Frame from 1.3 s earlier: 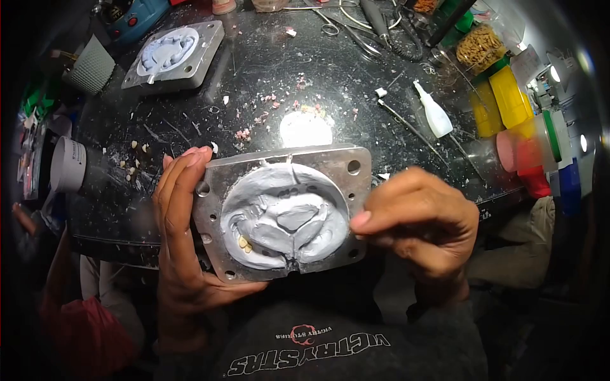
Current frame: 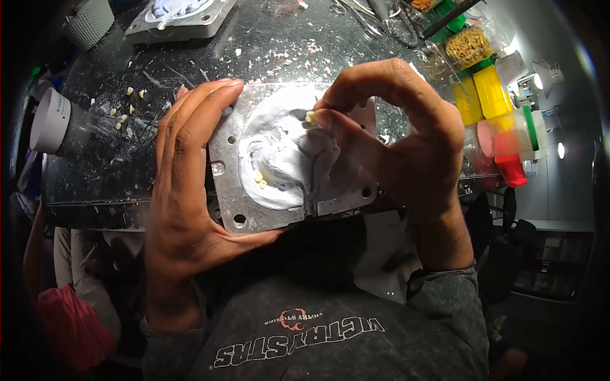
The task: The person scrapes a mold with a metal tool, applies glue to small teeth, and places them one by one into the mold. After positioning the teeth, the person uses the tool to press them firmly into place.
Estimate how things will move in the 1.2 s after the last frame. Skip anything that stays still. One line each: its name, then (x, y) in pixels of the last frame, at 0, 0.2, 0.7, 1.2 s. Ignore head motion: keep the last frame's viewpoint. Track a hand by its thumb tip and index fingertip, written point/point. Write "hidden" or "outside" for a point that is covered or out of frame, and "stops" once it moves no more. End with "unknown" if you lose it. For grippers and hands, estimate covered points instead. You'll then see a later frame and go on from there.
right hand: (327, 119)/(331, 93) (327, 118)/(331, 98) (322, 113)/(330, 83) (326, 119)/(321, 105)

